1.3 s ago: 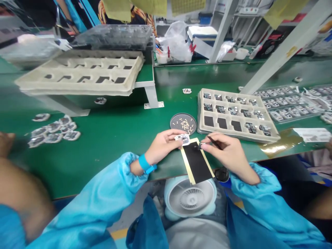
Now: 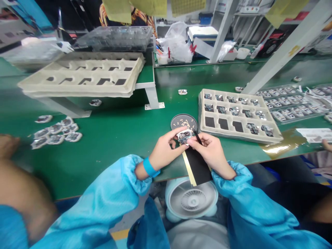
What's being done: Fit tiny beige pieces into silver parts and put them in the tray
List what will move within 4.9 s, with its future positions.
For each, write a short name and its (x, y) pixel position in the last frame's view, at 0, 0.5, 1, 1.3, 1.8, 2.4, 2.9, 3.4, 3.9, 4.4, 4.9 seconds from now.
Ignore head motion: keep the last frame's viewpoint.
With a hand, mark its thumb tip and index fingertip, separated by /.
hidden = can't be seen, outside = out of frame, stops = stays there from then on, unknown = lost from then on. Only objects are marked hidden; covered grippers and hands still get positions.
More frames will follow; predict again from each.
white plastic housing: (184, 136) (185, 137) (185, 138) (187, 140) (188, 140) (186, 139) (188, 142) (188, 142) (188, 144) (186, 143) (184, 141)
left hand: (188, 146)/(187, 128) (188, 145)/(188, 129) (188, 145)/(188, 130) (192, 149)/(191, 134) (191, 148)/(192, 133) (190, 147)/(191, 133) (188, 144)/(193, 134) (192, 143)/(194, 137) (190, 145)/(193, 141) (188, 146)/(192, 141) (186, 145)/(190, 141)
right hand: (188, 141)/(190, 141) (190, 138)/(192, 141) (191, 139)/(195, 137) (191, 142)/(194, 135) (191, 143)/(193, 135) (190, 141)/(191, 137) (191, 141)/(192, 138) (190, 141)/(193, 140) (193, 143)/(193, 138) (195, 142)/(194, 141) (192, 144)/(189, 142)

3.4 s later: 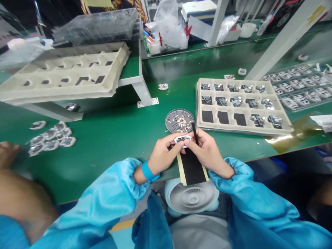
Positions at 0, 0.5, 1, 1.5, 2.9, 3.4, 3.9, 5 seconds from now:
black tweezers: (195, 134) (198, 139) (198, 138) (192, 142) (224, 135) (223, 134) (225, 136) (227, 143)
white plastic housing: (183, 140) (180, 145) (176, 146) (172, 145) (116, 92) (55, 102) stops
white plastic housing: (163, 86) (163, 86) (163, 86) (163, 86) (163, 86) (128, 89) (88, 110) (192, 147)
left hand: (186, 143)/(189, 135) (185, 144)/(189, 140) (183, 145)/(187, 140) (180, 144)/(185, 139) (129, 93)/(127, 92) (143, 96)/(138, 93) (119, 107)/(111, 107) (188, 152)/(191, 136)
right hand: (184, 140)/(187, 139) (186, 143)/(186, 137) (189, 142)/(188, 141) (186, 144)/(183, 142) (216, 134)/(210, 139) (213, 136)/(209, 135) (216, 136)/(211, 137) (210, 146)/(210, 138)

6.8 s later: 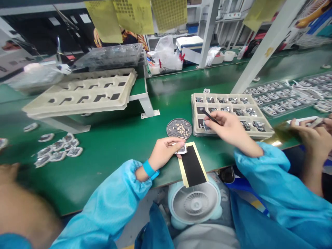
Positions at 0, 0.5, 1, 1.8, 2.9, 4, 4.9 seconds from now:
black tweezers: (212, 118) (208, 144) (201, 139) (200, 138) (198, 141) stops
white plastic housing: (181, 148) (184, 143) (186, 142) (186, 142) (187, 143) (185, 144) (184, 144)
small circuit board: (207, 125) (193, 149) (186, 145) stops
left hand: (186, 142)/(185, 142) (179, 139)/(186, 138) (187, 153)/(187, 134) (186, 148)/(187, 136) (189, 150)/(190, 139) (188, 148)/(189, 141) (186, 147)/(188, 140)
right hand: (204, 121)/(203, 119) (196, 149)/(195, 146) (191, 144)/(191, 149) (189, 142)/(191, 147) (188, 148)/(190, 144) (188, 147)/(188, 144) (189, 145)/(189, 141)

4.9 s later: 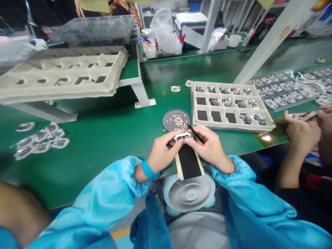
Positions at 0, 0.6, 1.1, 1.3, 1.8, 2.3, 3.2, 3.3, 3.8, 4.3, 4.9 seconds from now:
black tweezers: (196, 135) (203, 131) (195, 139) (195, 140) (179, 113) (227, 131) (221, 128) (222, 129) (207, 131) (190, 129) (204, 131)
white plastic housing: (182, 137) (182, 139) (177, 141) (175, 141) (144, 120) (113, 99) (103, 100) stops
white plastic housing: (175, 89) (175, 89) (175, 89) (175, 89) (175, 89) (175, 89) (178, 94) (179, 104) (178, 134) (167, 140) (170, 140)
small circuit board: (182, 138) (183, 140) (180, 139) (179, 140) (151, 120) hidden hidden hidden hidden hidden hidden
left hand: (184, 141)/(186, 133) (182, 141)/(185, 136) (181, 142)/(184, 137) (179, 143)/(183, 138) (148, 118)/(150, 119) (120, 101)/(124, 102) (175, 101)/(175, 87) (177, 110)/(177, 98) (183, 140)/(180, 132) (173, 139)/(173, 136) (177, 138)/(176, 135)
right hand: (187, 138)/(187, 134) (193, 135)/(193, 134) (188, 142)/(184, 140) (188, 141)/(183, 141) (180, 114)/(180, 114) (224, 126)/(216, 134) (210, 133)/(209, 133) (209, 133)/(208, 133) (193, 137)/(194, 134) (181, 136)/(182, 133) (190, 137)/(191, 135)

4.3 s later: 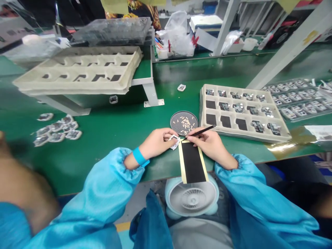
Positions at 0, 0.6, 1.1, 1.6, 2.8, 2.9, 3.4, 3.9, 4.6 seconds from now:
black tweezers: (198, 133) (213, 136) (210, 146) (214, 141) (209, 139) (209, 139) (209, 140) (231, 134) (230, 101)
white plastic housing: (174, 142) (179, 142) (181, 143) (182, 142) (183, 139) (183, 139) (183, 138) (176, 136) (181, 138)
left hand: (179, 141)/(179, 138) (183, 141)/(183, 137) (186, 142)/(184, 137) (186, 142)/(185, 136) (180, 132)/(186, 131) (181, 133)/(186, 131) (185, 138)/(185, 130) (184, 138)/(178, 124) (179, 130)/(183, 131)
right hand: (188, 138)/(188, 135) (197, 141)/(199, 138) (195, 147)/(193, 143) (196, 145)/(197, 141) (200, 143)/(202, 139) (199, 143)/(201, 139) (198, 144)/(200, 142) (228, 131)/(221, 145) (224, 107)/(227, 107)

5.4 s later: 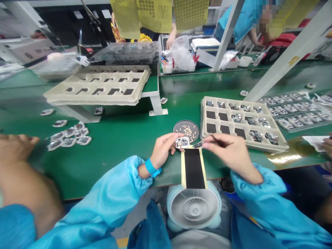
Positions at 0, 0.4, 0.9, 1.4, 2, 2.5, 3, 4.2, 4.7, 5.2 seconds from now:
black tweezers: (217, 141) (198, 141) (199, 139) (199, 142) (197, 142) (195, 147) (198, 135) (221, 145) (222, 144) (219, 142)
white plastic housing: (183, 142) (186, 142) (185, 142) (187, 145) (187, 145) (185, 146) (184, 141) (130, 105) stops
white plastic housing: (164, 100) (164, 100) (164, 100) (164, 100) (164, 100) (164, 100) (164, 100) (141, 103) (195, 154) (197, 155)
small circuit board: (199, 144) (186, 143) (186, 143) (188, 145) (187, 145) (186, 147) (183, 142) hidden hidden hidden
left hand: (179, 134)/(185, 136) (185, 146)/(187, 134) (186, 147)/(188, 135) (189, 149)/(190, 139) (188, 147)/(189, 144) (185, 148)/(189, 144) (181, 143)/(184, 141) (148, 103)/(146, 104) (196, 150)/(197, 149) (192, 156)/(195, 151)
right hand: (202, 143)/(204, 140) (188, 145)/(191, 147) (190, 144)/(192, 146) (189, 146)/(191, 145) (189, 146)/(191, 145) (193, 148)/(188, 146) (192, 136)/(191, 136) (216, 148)/(213, 147) (210, 145)/(210, 143) (210, 144)/(210, 143)

